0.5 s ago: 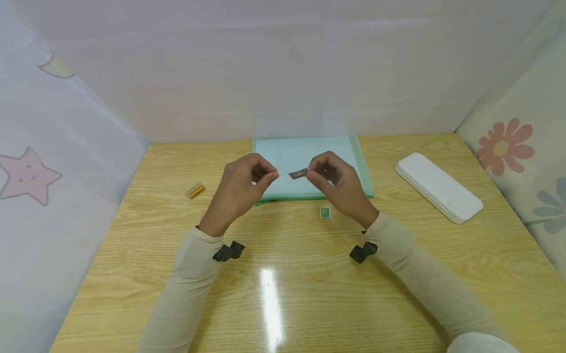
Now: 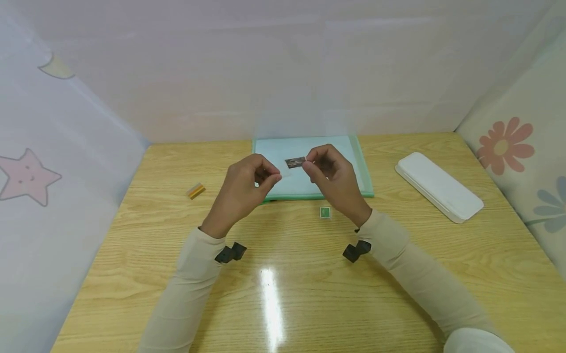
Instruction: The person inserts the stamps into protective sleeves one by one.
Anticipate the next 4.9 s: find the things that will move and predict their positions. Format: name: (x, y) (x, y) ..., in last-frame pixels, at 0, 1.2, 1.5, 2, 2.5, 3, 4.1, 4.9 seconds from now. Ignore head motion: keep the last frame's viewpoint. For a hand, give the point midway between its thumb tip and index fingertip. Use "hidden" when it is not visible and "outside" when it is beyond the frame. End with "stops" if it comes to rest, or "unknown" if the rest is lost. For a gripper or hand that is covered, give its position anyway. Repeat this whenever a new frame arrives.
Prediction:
dark postage stamp with white border: (295, 163) (296, 162) (295, 163) (294, 167) (292, 168) (289, 170) stops
right hand: (300, 164) (299, 164) (299, 165) (298, 168) (296, 167) (294, 168) (293, 168) (290, 172)

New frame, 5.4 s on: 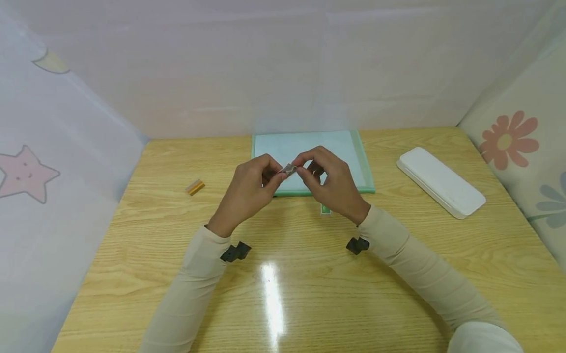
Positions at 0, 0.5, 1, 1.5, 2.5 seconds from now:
dark postage stamp with white border: (288, 170) (288, 169) (288, 171) (289, 173) (294, 203)
right hand: (290, 168) (291, 167) (289, 168) (289, 169) (288, 194)

